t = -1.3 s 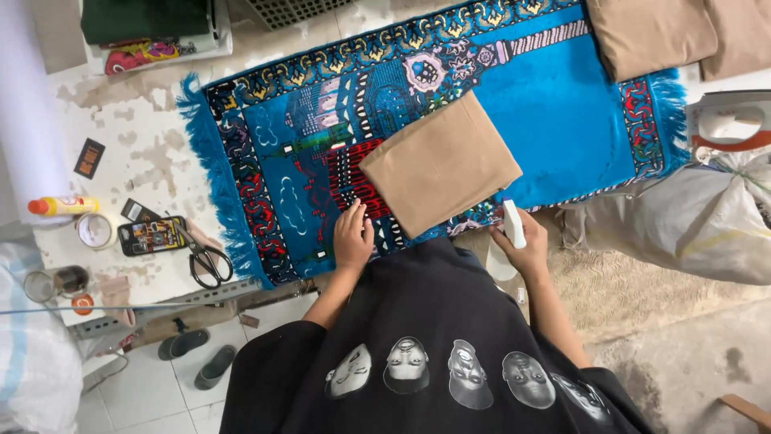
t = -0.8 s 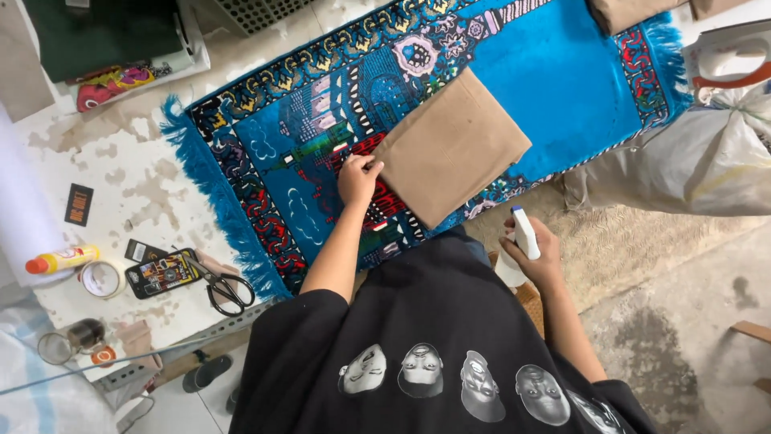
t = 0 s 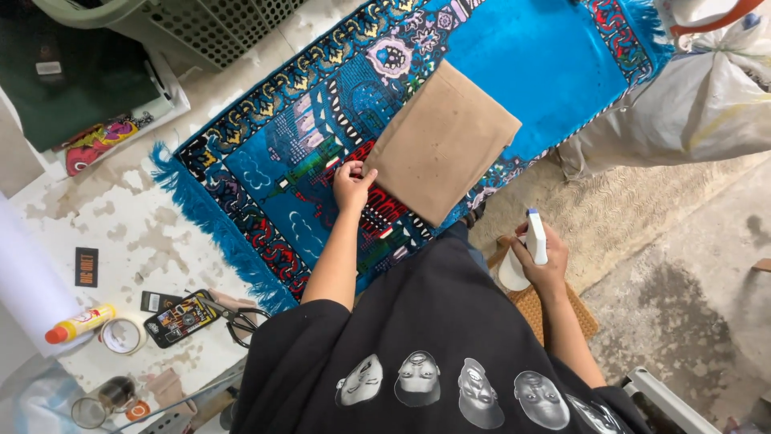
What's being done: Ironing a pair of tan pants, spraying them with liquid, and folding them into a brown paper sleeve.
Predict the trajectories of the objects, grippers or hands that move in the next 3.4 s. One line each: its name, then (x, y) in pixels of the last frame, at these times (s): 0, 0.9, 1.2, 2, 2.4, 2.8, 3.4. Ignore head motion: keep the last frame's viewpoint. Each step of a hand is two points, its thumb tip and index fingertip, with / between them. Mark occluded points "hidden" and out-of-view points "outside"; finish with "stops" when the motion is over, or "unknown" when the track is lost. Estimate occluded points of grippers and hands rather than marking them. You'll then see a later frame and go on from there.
white spray bottle: (523, 256) (485, 252) (514, 228) (498, 245) (544, 190) (558, 85) (564, 73)
left hand: (376, 172)/(362, 165) (348, 198)/(348, 184) (367, 243)/(359, 221) (369, 246)/(360, 222) (385, 222)/(387, 226) (431, 222)/(410, 221) (434, 226)/(408, 219)
right hand: (511, 240)/(518, 230) (466, 258)/(467, 246) (503, 220)/(510, 211) (479, 241)/(483, 226) (542, 172)/(550, 157) (580, 59)/(612, 33) (691, 25)/(745, 18)

